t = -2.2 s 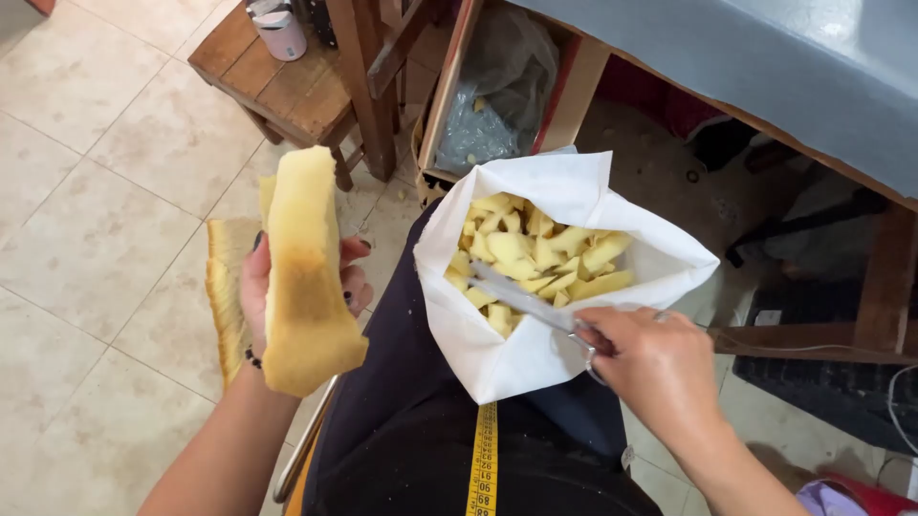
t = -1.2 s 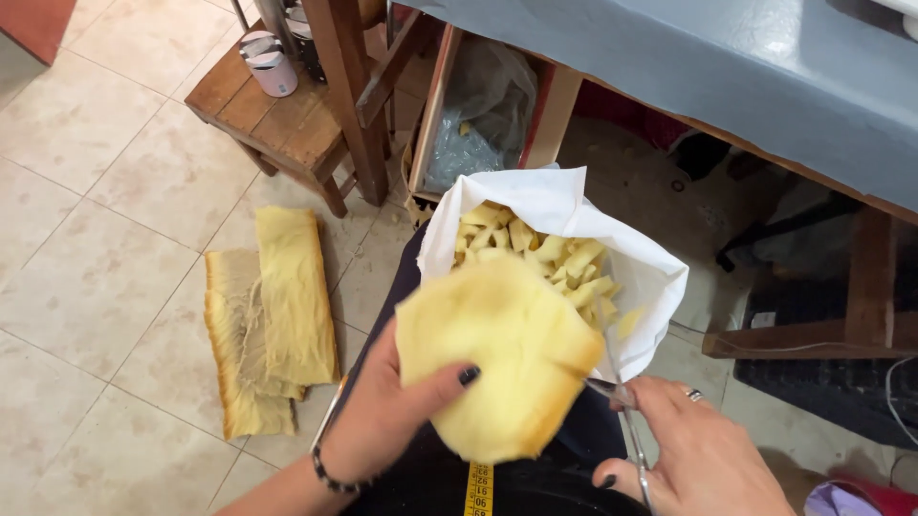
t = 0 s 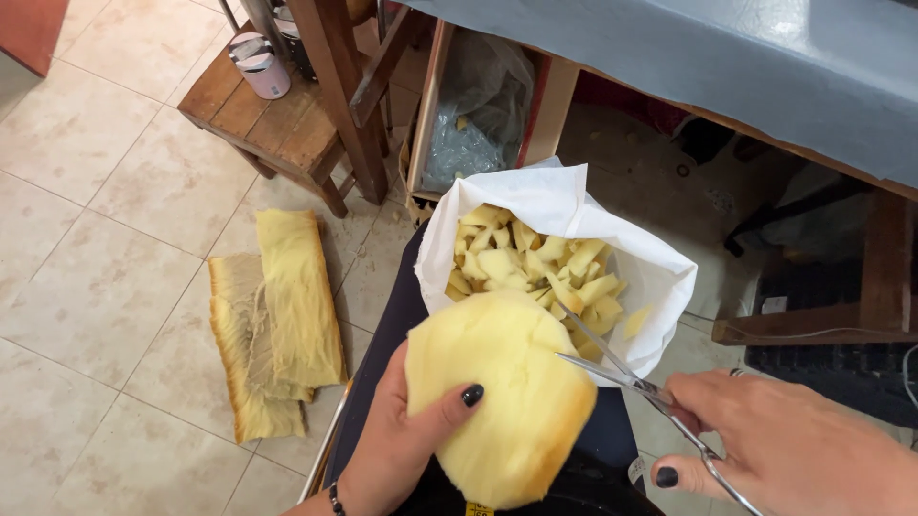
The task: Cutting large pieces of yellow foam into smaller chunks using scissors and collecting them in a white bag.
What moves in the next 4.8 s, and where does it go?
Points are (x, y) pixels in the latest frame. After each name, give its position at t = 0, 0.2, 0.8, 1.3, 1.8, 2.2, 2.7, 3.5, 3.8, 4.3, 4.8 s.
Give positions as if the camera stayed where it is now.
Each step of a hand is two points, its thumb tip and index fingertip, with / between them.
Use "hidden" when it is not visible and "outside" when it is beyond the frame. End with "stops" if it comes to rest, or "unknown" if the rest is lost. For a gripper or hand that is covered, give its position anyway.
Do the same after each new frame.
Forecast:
large yellow foam block: (502, 398) (526, 414) (518, 410) (532, 417) (528, 406) (531, 409) (554, 424) (547, 422) (555, 424) (551, 408) (505, 409)
metal scissors: (641, 386) (622, 392) (607, 397) (639, 400) (614, 392) (655, 371) (637, 381) (663, 382) (644, 398) (642, 386) (640, 376)
left hand: (469, 392)/(459, 331) (495, 414)/(483, 348) (485, 392)/(479, 340) (496, 410)/(487, 325) (500, 387)/(495, 323) (490, 374)/(505, 315) (545, 375)/(537, 352) (534, 377)/(547, 361) (544, 379)/(553, 355) (540, 355)/(541, 333) (529, 359)/(538, 350)
right hand: (648, 467)/(701, 445) (615, 463)/(670, 447) (610, 444)/(648, 480) (649, 470)/(695, 454) (611, 432)/(659, 458) (675, 439)/(726, 428) (639, 457)/(669, 416) (670, 417)/(719, 433) (652, 451)/(635, 431) (646, 431)/(666, 465) (643, 442)/(669, 419)

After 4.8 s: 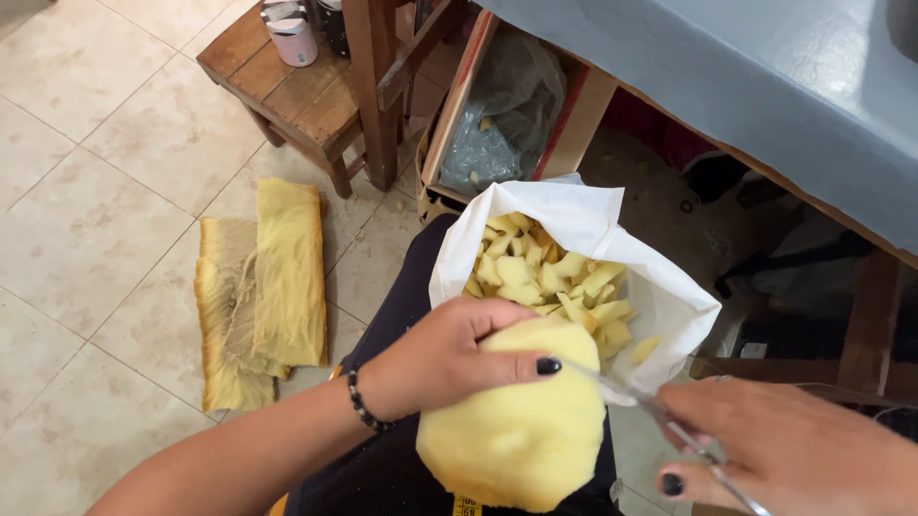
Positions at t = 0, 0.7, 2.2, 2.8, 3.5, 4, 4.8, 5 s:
large yellow foam block: (516, 416) (533, 418) (513, 411) (521, 409) (527, 411) (502, 400) (520, 399) (510, 395)
metal scissors: (645, 401) (635, 411) (645, 413) (617, 408) (617, 403) (653, 382) (622, 395) (654, 389)
left hand: (549, 369)/(554, 361) (527, 390)/(527, 357) (533, 371)/(542, 356) (542, 357)/(538, 331) (544, 353)/(543, 347) (493, 370)/(520, 314) (526, 363)/(532, 326) (505, 357)/(522, 323)
right hand: (643, 467)/(666, 447) (621, 447)/(673, 482) (644, 470)/(664, 459) (607, 451)/(647, 464) (610, 448)/(646, 460) (647, 448)/(685, 440) (611, 437)/(629, 461) (643, 417)/(682, 444)

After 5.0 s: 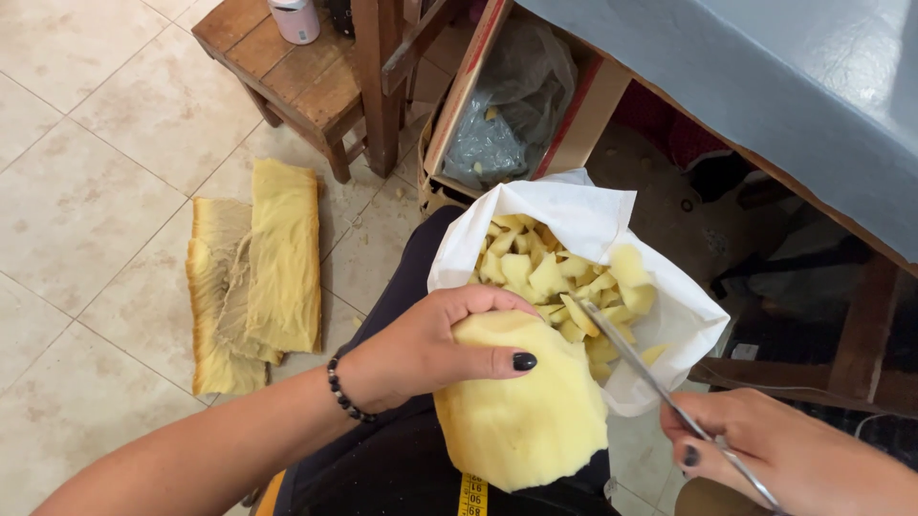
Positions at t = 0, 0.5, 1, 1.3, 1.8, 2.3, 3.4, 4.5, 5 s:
large yellow foam block: (522, 401) (528, 412) (522, 404) (537, 415) (537, 417) (525, 410) (607, 333) (799, 320) (752, 332)
metal scissors: (664, 397) (612, 412) (650, 403) (615, 395) (620, 412) (680, 395) (709, 384) (860, 424) (779, 474)
white fabric bag: (574, 287) (574, 287) (574, 287) (574, 287) (574, 287) (574, 287) (574, 287) (558, 307) (548, 301)
left hand: (520, 364)/(534, 327) (523, 377)/(523, 334) (515, 355)/(524, 317) (533, 374)/(535, 331) (539, 358)/(535, 339) (522, 355)/(527, 319) (563, 281)/(561, 250) (571, 251)/(619, 268) (452, 259)/(466, 247)
right hand: (652, 426)/(689, 453) (611, 461)/(625, 469) (639, 464)/(676, 467) (607, 473)/(665, 429) (608, 460)/(659, 469) (708, 450)/(684, 481) (705, 490)/(647, 412) (787, 397)/(835, 317) (743, 362)/(766, 372)

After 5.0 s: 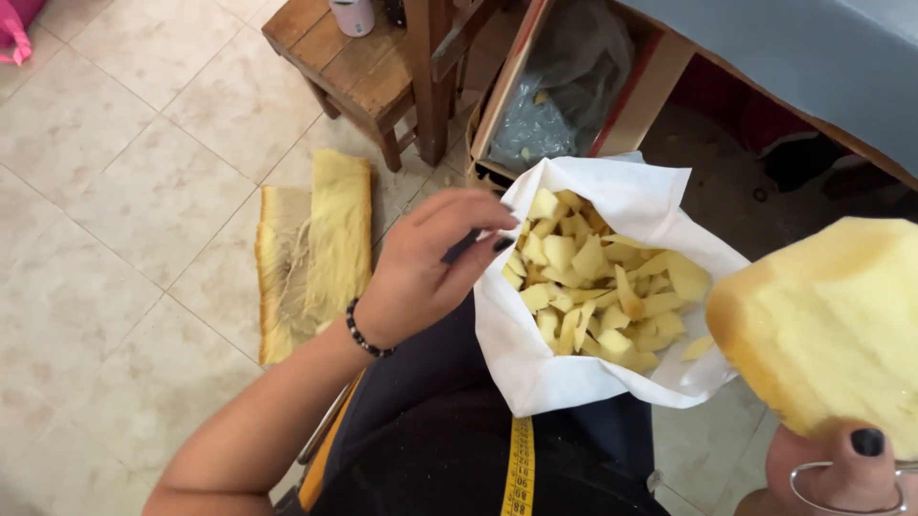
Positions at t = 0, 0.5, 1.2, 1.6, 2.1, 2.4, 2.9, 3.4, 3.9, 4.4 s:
large yellow foam block: (829, 330) (698, 352) (568, 406) (580, 401) (585, 410) (594, 408) (572, 398) (587, 408) (582, 412) (590, 412)
metal scissors: (853, 484) (860, 388) (655, 404) (667, 414) (694, 404) (692, 401) (738, 405) (688, 393) (713, 396) (681, 391)
white fabric bag: (600, 287) (623, 277) stops
left hand: (502, 241)/(517, 230) (573, 377)/(577, 190) (560, 398)/(576, 313) (573, 377)/(580, 312) (595, 381)/(600, 327) (612, 368)/(612, 359) (585, 373)/(590, 341) (604, 376)/(608, 370) (599, 375)/(605, 330) (601, 378)/(613, 360)
right hand: (817, 362)/(844, 374) (733, 435)/(738, 368) (629, 476)/(684, 425) (651, 457)/(669, 471) (682, 478)/(732, 451) (671, 451)/(741, 451) (728, 447)/(776, 476) (674, 448)/(721, 441) (705, 437)/(764, 469) (679, 472)/(738, 423)

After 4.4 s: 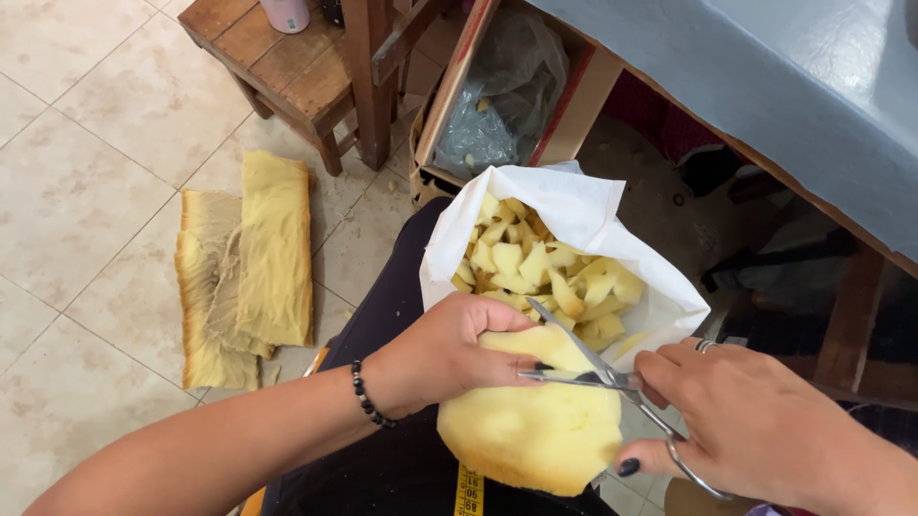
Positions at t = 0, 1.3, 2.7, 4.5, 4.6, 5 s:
large yellow foam block: (534, 410) (506, 398) (517, 377) (772, 351) (789, 346) (796, 349)
metal scissors: (617, 381) (656, 393) (663, 384) (797, 476) (830, 448) (833, 432)
white fabric bag: (559, 272) (559, 272) (559, 272) (563, 295) (568, 294) (554, 292)
left hand: (543, 376)/(553, 357) (500, 374)/(518, 318) (525, 342)/(537, 317) (511, 427)/(490, 415) (547, 371)/(523, 378) (530, 290)/(556, 261)
right hand: (618, 459)/(667, 407) (657, 437)/(658, 446) (657, 426)/(680, 450) (753, 363)/(814, 439) (825, 424)/(825, 319) (797, 414)/(820, 336)

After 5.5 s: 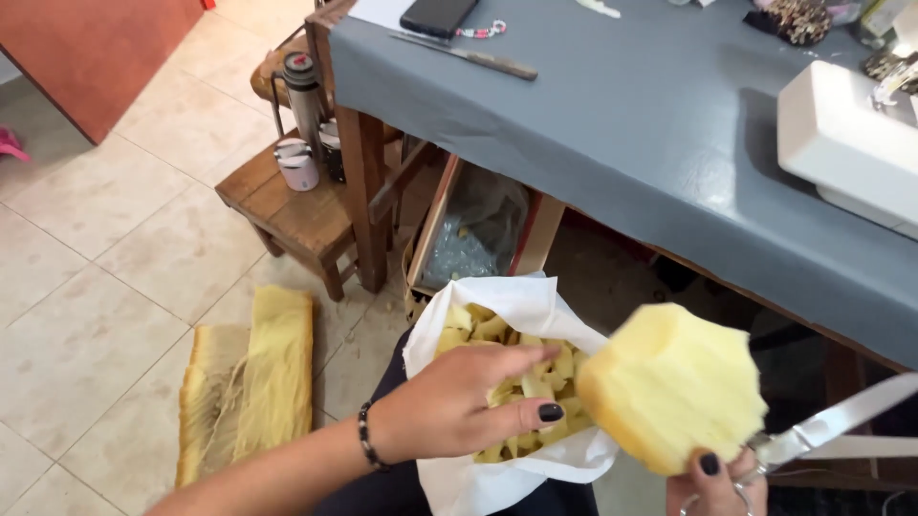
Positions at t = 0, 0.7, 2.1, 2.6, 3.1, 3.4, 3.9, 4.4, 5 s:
large yellow foam block: (674, 387) (680, 374) (694, 393) (661, 391) (473, 452) (489, 477) (501, 459) (500, 463) (510, 465)
metal scissors: (777, 449) (770, 470) (766, 491) (757, 484) (635, 504) (566, 487) (585, 475) (604, 484) (601, 484)
left hand: (548, 408)/(558, 344) (510, 400)/(528, 383) (486, 365)/(493, 372) (499, 430)/(504, 320) (465, 445)/(470, 388) (488, 458)/(487, 415) (496, 427)/(497, 393) (498, 433)/(502, 409) (504, 425)/(505, 400)
right hand: (703, 455)/(717, 398) (700, 447)/(694, 462) (710, 460)/(704, 428) (694, 460)/(701, 464) outside/(602, 497) outside outside outside outside

